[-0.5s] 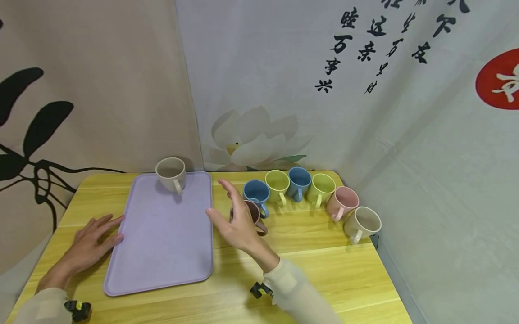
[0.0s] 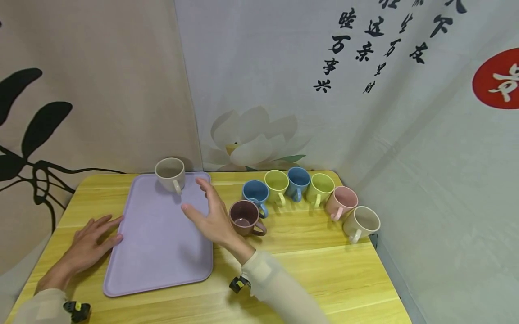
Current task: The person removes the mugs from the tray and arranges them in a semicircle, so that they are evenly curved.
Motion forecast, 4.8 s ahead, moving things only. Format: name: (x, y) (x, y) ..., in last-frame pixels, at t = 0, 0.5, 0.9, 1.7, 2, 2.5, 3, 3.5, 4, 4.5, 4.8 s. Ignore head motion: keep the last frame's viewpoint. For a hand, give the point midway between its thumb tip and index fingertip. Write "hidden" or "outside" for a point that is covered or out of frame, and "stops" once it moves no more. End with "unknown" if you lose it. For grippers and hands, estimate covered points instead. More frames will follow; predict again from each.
wide beige mug: (170, 175) (170, 175) (170, 175) (170, 175) (170, 175) (174, 182) (171, 188) (170, 200) (176, 215) (186, 233) (196, 236)
right hand: (185, 191) (175, 191) (173, 189) (165, 192) (168, 192) (176, 196) (177, 204) (179, 216) (190, 229) (205, 240) (216, 244)

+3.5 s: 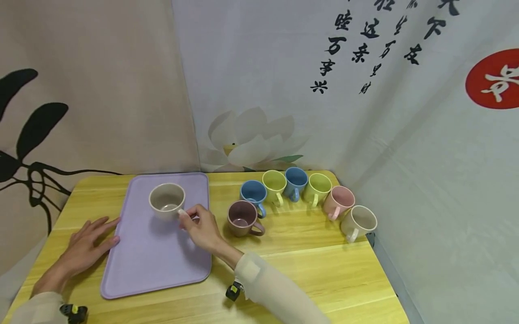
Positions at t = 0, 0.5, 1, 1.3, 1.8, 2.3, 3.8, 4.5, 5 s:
wide beige mug: (168, 201) (174, 215) (185, 233) (195, 237) (220, 242) (234, 244) (243, 247) stops
right hand: (178, 216) (189, 229) (204, 241) (215, 244) (237, 248) (251, 250) (258, 253) (257, 253) (273, 233)

